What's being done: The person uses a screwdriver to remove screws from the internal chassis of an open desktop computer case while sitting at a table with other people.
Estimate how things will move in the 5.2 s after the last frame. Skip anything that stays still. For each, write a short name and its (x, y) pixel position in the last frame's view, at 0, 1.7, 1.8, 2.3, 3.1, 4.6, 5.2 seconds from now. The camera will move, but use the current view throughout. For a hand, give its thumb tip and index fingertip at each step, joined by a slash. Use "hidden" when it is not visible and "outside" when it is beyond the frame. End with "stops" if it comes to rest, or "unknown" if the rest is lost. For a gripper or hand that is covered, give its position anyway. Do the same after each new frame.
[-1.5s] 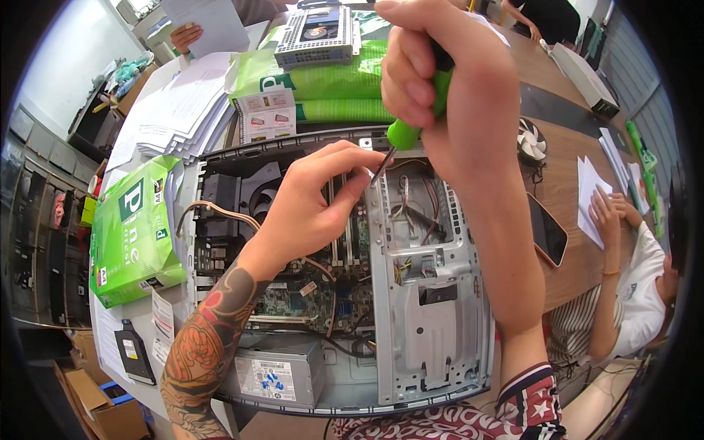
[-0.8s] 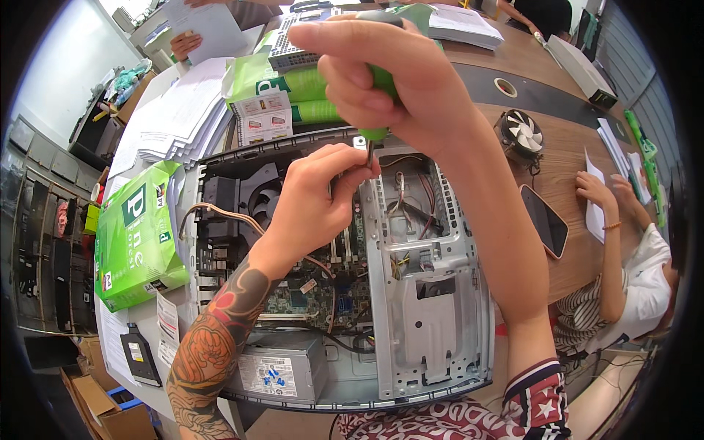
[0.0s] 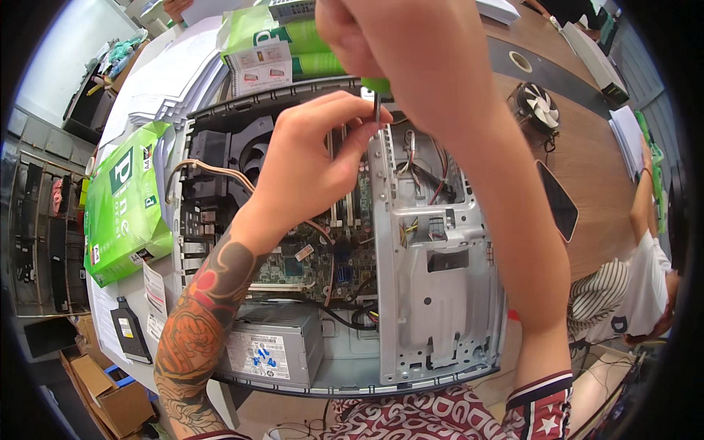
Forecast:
green screwdriver handle: (376, 79) (486, 51) (485, 43) (422, 18) (429, 20) (525, 49) (498, 38)
metal screwdriver shaft: (377, 109) (410, 109) (413, 104) (395, 94) (401, 99) (438, 91) (436, 84)
left hand: (368, 130)/(381, 118) (356, 142)/(362, 127) (352, 139)/(366, 125) (373, 130)/(380, 111) (370, 130)/(374, 120) (347, 133)/(364, 119) (322, 139)/(335, 121)
right hand: outside/(309, 3) outside/(498, 41) outside/(500, 33) outside outside/(422, 19) outside/(538, 38) outside/(488, 30)

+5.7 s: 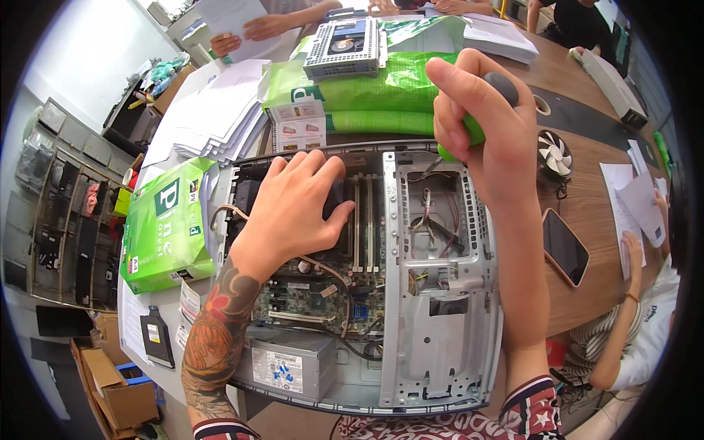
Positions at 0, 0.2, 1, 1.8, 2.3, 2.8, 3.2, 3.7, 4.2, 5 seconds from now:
left hand: (336, 204)/(338, 175) (329, 210)/(326, 195) (318, 203)/(321, 196) (325, 182)/(314, 185) (347, 189)/(331, 201) (343, 185)/(328, 192) (345, 190)/(331, 192) (341, 183)/(331, 183) (346, 190)/(336, 191) (324, 170)/(313, 173)
right hand: (435, 61)/(460, 114) (428, 69)/(463, 112) (421, 75)/(449, 122) (442, 67)/(464, 114) (445, 69)/(459, 112) (446, 69)/(465, 113) (446, 72)/(467, 117) (446, 70)/(466, 115) stops

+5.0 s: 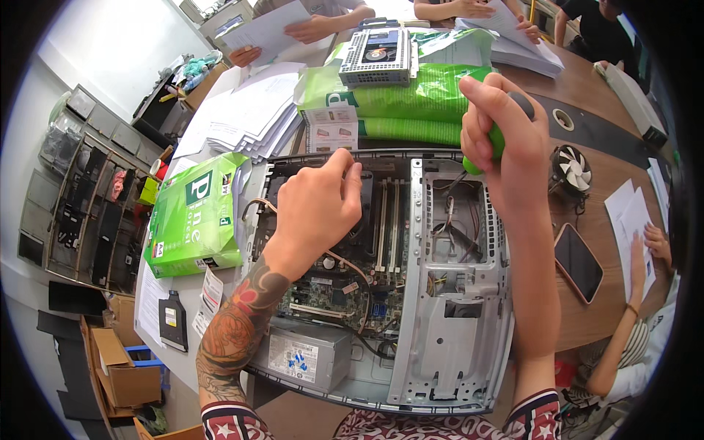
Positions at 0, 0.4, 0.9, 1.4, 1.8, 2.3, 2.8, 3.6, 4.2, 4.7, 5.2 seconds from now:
green screwdriver handle: (495, 136) (501, 135) (495, 143) (491, 144) (487, 149) (404, 110) (410, 131) (444, 150) hidden hidden (316, 117)
metal screwdriver shaft: (454, 183) (449, 182) (439, 185) (437, 187) (436, 183) (421, 182) (408, 181) hidden hidden hidden hidden
left hand: (355, 172)/(345, 174) (362, 166)/(353, 173) (397, 189)/(404, 185) (409, 203)/(417, 195) (414, 206)/(420, 197) (407, 204)/(416, 191) (411, 201)/(415, 193) (417, 196)/(424, 194) (367, 189)/(366, 179) (353, 186)/(348, 167) (366, 195)/(371, 173)
right hand: (468, 81)/(483, 125) (480, 78)/(489, 122) (471, 83)/(486, 130) (460, 88)/(478, 136) (453, 95)/(482, 143) (343, 123)/(386, 151) (355, 70)/(376, 100) (393, 81)/(387, 73) unknown

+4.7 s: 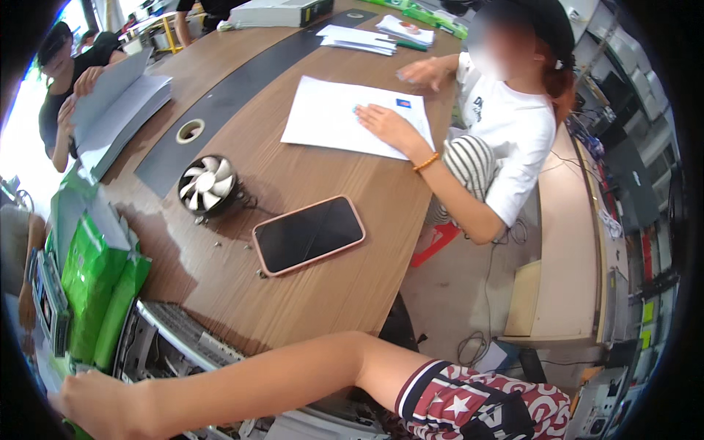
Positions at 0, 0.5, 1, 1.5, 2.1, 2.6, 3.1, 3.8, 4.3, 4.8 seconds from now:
green screwdriver handle: hidden hidden hidden hidden hidden hidden hidden hidden outside (121, 411)
left hand: (146, 406)/(130, 398) (153, 409)/(134, 397) (154, 412)/(120, 400) (156, 423)/(127, 408) (155, 412)/(143, 407) (154, 410)/(144, 407) (152, 406)/(146, 402) (151, 410)/(144, 405) (105, 426)/(89, 413) (135, 409)/(110, 399)

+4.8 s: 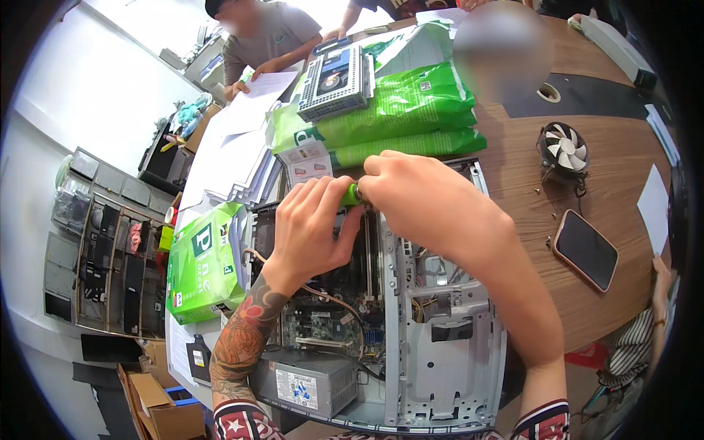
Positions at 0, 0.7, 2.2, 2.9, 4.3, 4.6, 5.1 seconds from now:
green screwdriver handle: (345, 198) (352, 205) (334, 216) (326, 215) (333, 214) (331, 216) (342, 201)
metal screwdriver shaft: hidden hidden hidden hidden hidden (357, 195) (406, 161)
left hand: (355, 210)/(348, 181) (368, 218)/(358, 192) (360, 217)/(345, 206) (359, 212)/(342, 199) (360, 209)/(341, 205) (356, 204)/(336, 209) (370, 206)/(353, 188)
right hand: (386, 199)/(383, 195) (387, 210)/(381, 206) (374, 217)/(372, 212) (355, 217)/(363, 208) (377, 209)/(378, 201) (385, 199)/(384, 187) (412, 167)/(405, 155)

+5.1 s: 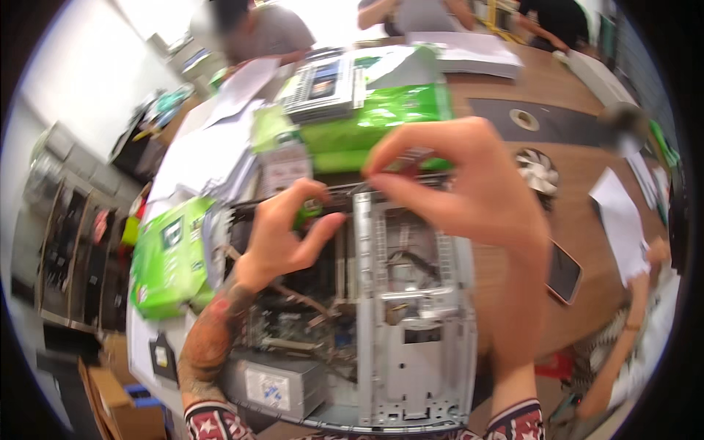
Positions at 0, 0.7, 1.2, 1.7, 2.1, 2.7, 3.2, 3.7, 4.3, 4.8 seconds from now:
green screwdriver handle: (306, 213) (304, 227) (301, 225) (295, 234) (297, 232) (295, 216) (277, 241) (293, 246) (299, 223) (279, 236)
metal screwdriver shaft: (368, 179) (342, 193) (350, 199) (327, 213) (316, 222) (341, 189) (328, 218) (332, 228) hidden hidden
left hand: (332, 219)/(317, 201) (330, 223)/(321, 212) (325, 220)/(317, 211) (317, 226)/(314, 218) (317, 227)/(313, 212) (310, 209)/(310, 197) (293, 227)/(293, 221) (318, 234)/(314, 234) (316, 229)/(313, 210) (308, 232)/(297, 231)
right hand: (374, 185)/(368, 174) (354, 193)/(347, 185) (348, 205)/(356, 194) (343, 213)/(346, 206) (335, 216)/(340, 210) (394, 177)/(402, 141) (340, 241)/(354, 216) (351, 229)/(376, 227) (345, 208)/(376, 207) (319, 220)/(369, 217)

